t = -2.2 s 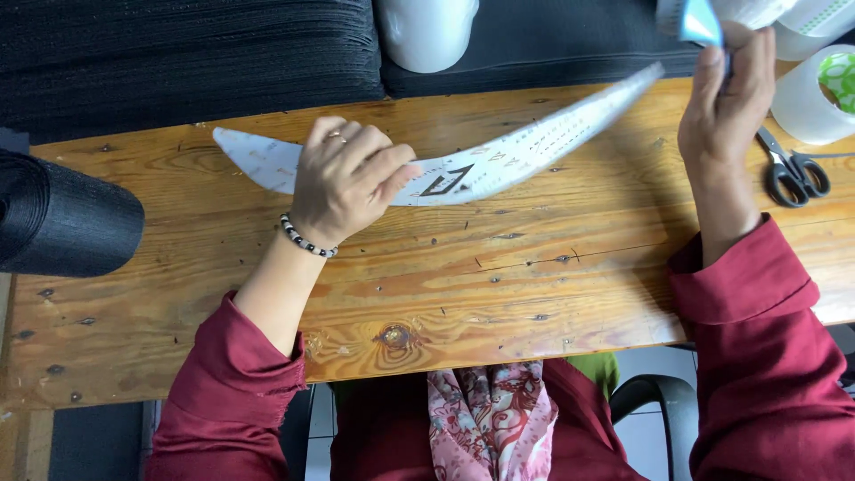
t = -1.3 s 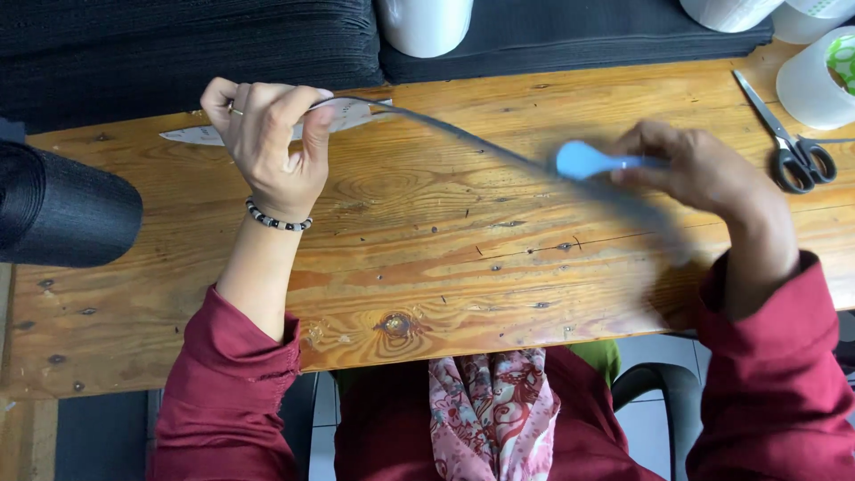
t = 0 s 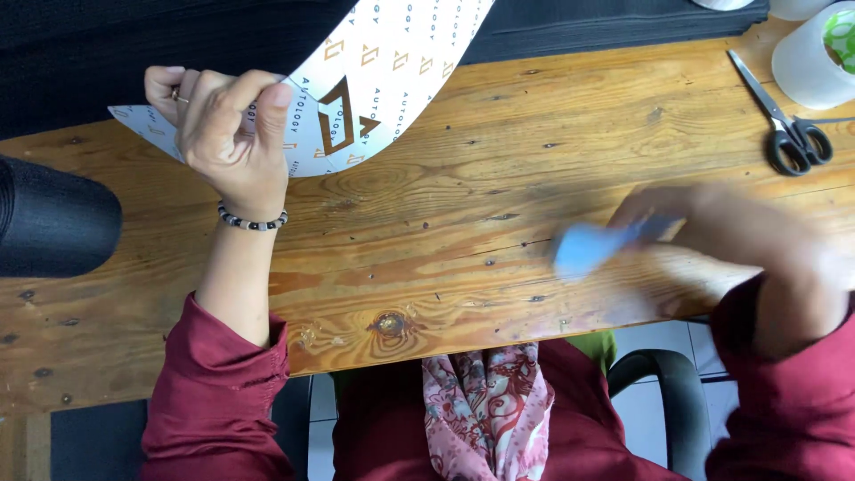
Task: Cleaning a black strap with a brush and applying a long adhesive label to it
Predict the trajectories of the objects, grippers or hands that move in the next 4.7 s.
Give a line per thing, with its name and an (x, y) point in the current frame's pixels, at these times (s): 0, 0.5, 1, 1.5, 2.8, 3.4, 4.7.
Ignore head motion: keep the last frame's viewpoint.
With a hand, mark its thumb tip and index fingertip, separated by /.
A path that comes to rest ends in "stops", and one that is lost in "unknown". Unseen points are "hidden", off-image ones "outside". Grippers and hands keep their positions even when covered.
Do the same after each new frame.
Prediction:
long black adhesive strip with white printed backing: (339, 118) (335, 120) (337, 121) (339, 124) (403, 164) (441, 196) (386, 151)
light blue brush: (617, 238) (468, 286) (593, 67) (547, 95) (669, 69) (731, 77) (731, 77)
left hand: (283, 92)/(281, 87) (284, 97)/(280, 91) (285, 103)/(281, 96) (287, 101)/(280, 94) (379, 141)/(371, 134) (430, 202)/(423, 183) (385, 141)/(377, 132)
right hand: (635, 256)/(616, 239) (502, 279)/(455, 286) (586, 81)/(589, 58) (546, 105)/(541, 88) (666, 86)/(666, 74) (552, 91)/outside (534, 136)/(537, 100)

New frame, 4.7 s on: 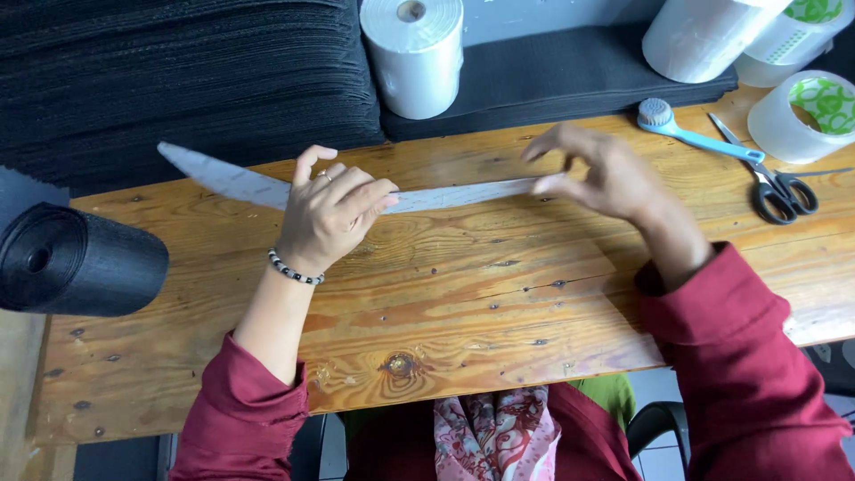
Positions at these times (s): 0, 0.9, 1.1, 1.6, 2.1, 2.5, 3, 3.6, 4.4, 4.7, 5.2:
long black adhesive strip with white printed backing: (398, 202) (302, 169) (299, 171) (301, 171) (304, 169) (303, 167) (303, 170) (309, 171) stops
light blue brush: (695, 138) (549, 162) (538, 146) (484, 140) (495, 139) (424, 144) (461, 167) (434, 148) (499, 146) (474, 250) (419, 231)
left hand: (397, 194)/(391, 187) (272, 144)/(266, 152) (273, 145)/(264, 154) (272, 140)/(264, 152) (280, 144)/(269, 153) (281, 142)/(268, 149) (281, 141)/(270, 148) (289, 142)/(277, 152) (288, 141)/(277, 148) (289, 141)/(279, 150) (285, 143)/(283, 154)
right hand: (528, 189)/(529, 159) (546, 176)/(561, 142) (549, 161)/(552, 141) (488, 149)/(480, 134) (505, 149)/(497, 137) (426, 150)/(417, 135) (478, 161)/(470, 159) (437, 154)/(433, 146) (510, 151)/(503, 141) (480, 242)/(472, 245) (427, 243)/(414, 226)

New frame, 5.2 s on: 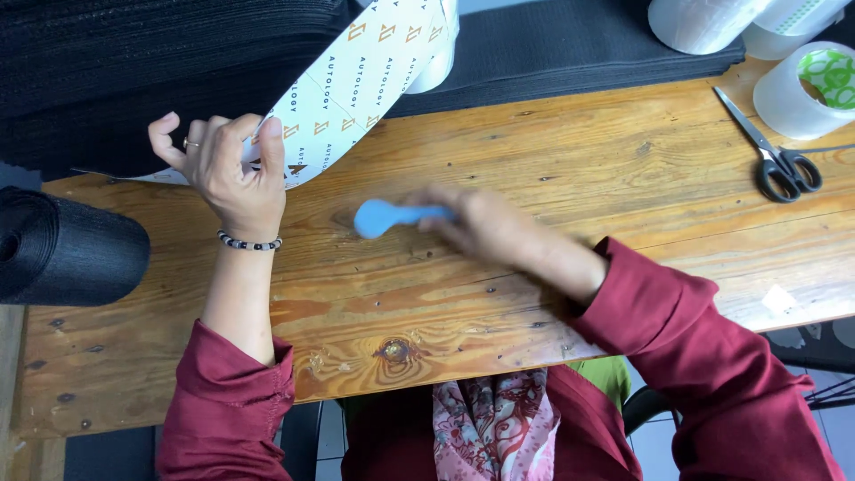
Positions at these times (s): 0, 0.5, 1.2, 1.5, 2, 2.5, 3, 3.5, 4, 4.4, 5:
long black adhesive strip with white printed backing: (301, 151) (303, 150) (315, 112) (313, 110) (288, 115) (293, 115) (309, 118) (316, 124) (313, 121) (312, 119) (301, 114)
light blue brush: (414, 214) (463, 334) (496, 161) (501, 153) (525, 126) (538, 133) stops
roll of black strap: (67, 249) (67, 249) (67, 249) (67, 249) (67, 249) (67, 249) (67, 249) (75, 258) (250, 245) (448, 212) (418, 217)
left hand: (269, 120)/(267, 131) (272, 119)/(269, 133) (334, 98)/(323, 75) (296, 96)/(284, 74) (245, 106)/(244, 98) (221, 123)/(225, 113) (172, 152)/(162, 131) (88, 233)/(22, 203) (306, 275)/(276, 221) (450, 268)/(470, 212) (405, 186)/(418, 156)
right hand: (423, 226)/(409, 208) (486, 320)/(460, 327) (504, 172)/(500, 160) (513, 160)/(502, 146) (540, 128)/(542, 109) (477, 90)/(493, 93) (491, 90)/(503, 85) (494, 96)/(510, 104) (495, 96)/(509, 102) (494, 97)/(506, 103) (479, 118)/(490, 113)

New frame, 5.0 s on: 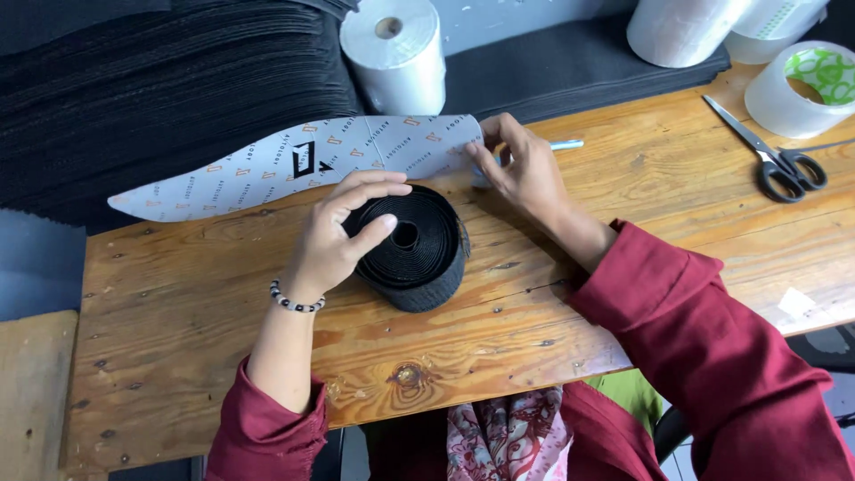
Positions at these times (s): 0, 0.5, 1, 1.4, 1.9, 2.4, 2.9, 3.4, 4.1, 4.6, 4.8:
long black adhesive strip with white printed backing: (305, 159) (334, 171) (343, 165) (328, 182) (343, 171) (379, 155) (398, 117) (400, 120) (429, 124) (458, 108) (462, 98)
light blue brush: (528, 155) (575, 146) (636, 114) (636, 114) (636, 114) (636, 114) (636, 114) (636, 114) (636, 114) hidden hidden
roll of black strap: (409, 246) (415, 236) (423, 231) (422, 227) (426, 224) (366, 249) (275, 211) (212, 224) (183, 214) (187, 202) (189, 201)
left hand: (398, 218)/(408, 190) (379, 226)/(406, 202) (391, 215)/(403, 193) (394, 217)/(404, 194) (409, 235)/(421, 220) (375, 265)/(364, 242) (292, 225)/(270, 223) (289, 210)/(270, 167) (265, 190)/(226, 150) (263, 171)/(247, 135) (275, 161)/(253, 136)
right hand: (469, 148)/(479, 142) (512, 175)/(521, 157) (514, 194)/(499, 173) (479, 267)/(490, 213) (506, 200)/(517, 189) (544, 150)/(551, 135) (565, 135)/(573, 131) (569, 134)/(573, 130) (602, 138)/(612, 142) (640, 128)/(645, 126) (641, 119)/(661, 71)

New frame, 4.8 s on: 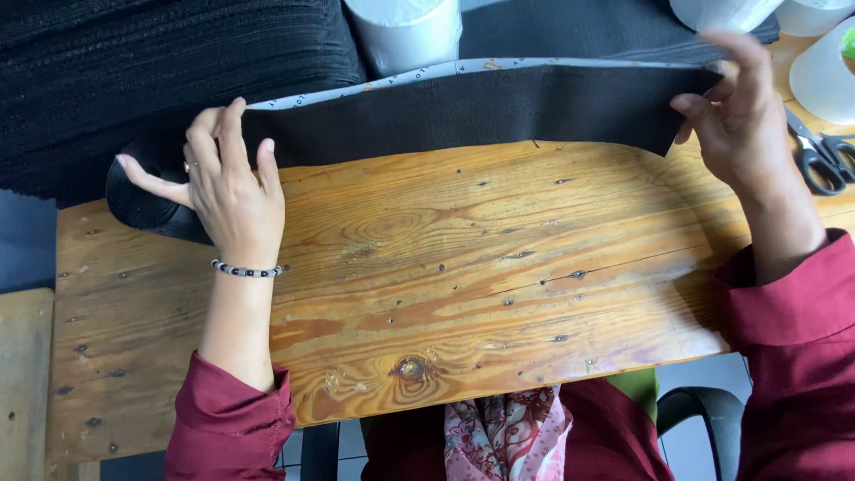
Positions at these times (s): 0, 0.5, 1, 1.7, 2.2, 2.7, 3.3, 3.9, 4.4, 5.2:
long black adhesive strip with white printed backing: (481, 64) (486, 96) (484, 93) (489, 92) (496, 98) (500, 102) (499, 106) (495, 115) (495, 126) (490, 178)
roll of black strap: (160, 184) (157, 186) (158, 182) (153, 190) (152, 193) (154, 190) (153, 188) (129, 189) (129, 189) (133, 241)
left hand: (264, 133)/(237, 103) (269, 130)/(256, 127) (254, 138)/(261, 131) (251, 148)/(259, 144) (257, 150)/(258, 150) (258, 156)/(268, 154) (257, 163)/(265, 161) (261, 170)/(262, 169) (256, 177)/(257, 180) (305, 257)/(313, 245)
right hand: (678, 96)/(712, 39) (675, 95)/(689, 79) (685, 91)/(690, 75) (688, 84)/(695, 74) (693, 85)/(699, 64) (705, 78)/(710, 67) (704, 79)/(712, 71) (701, 79)/(709, 73) (699, 89)/(706, 85) (706, 155)/(684, 150)

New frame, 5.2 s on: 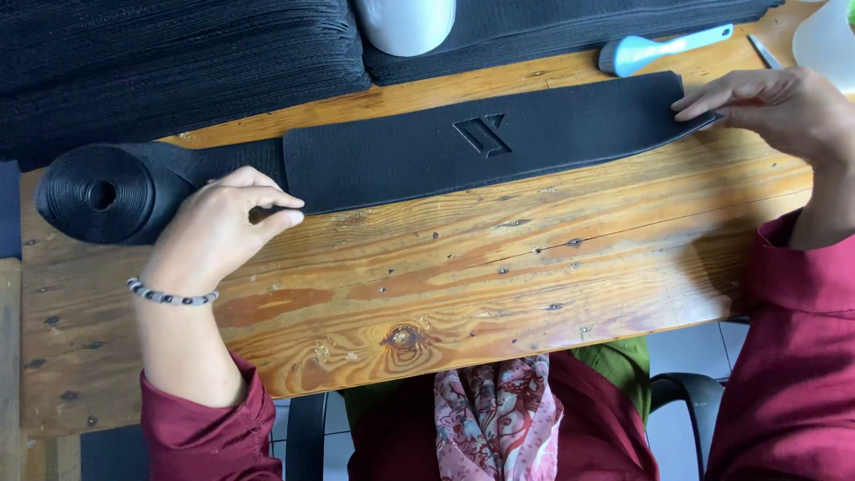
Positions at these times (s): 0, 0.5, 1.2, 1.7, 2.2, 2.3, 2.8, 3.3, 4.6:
long black adhesive strip with white printed backing: (488, 138) (483, 142) (489, 155) (490, 162) (485, 162) stops
roll of black strap: (103, 195) (95, 219) (99, 226) stops
left hand: (293, 219)/(301, 207) (305, 202)/(301, 130) (305, 183)/(300, 125) (302, 191)/(293, 133) (302, 188)/(294, 130) (302, 189)/(292, 128) (301, 199)/(285, 145) (302, 209)/(278, 156) (299, 204)/(276, 148)
right hand: (709, 118)/(686, 112) (707, 118)/(681, 129) (676, 115)/(664, 100) (674, 124)/(678, 89) (677, 129)/(664, 94) (679, 129)/(668, 98) (673, 118)/(673, 95) (672, 107)/(670, 89) (668, 107)/(647, 75)

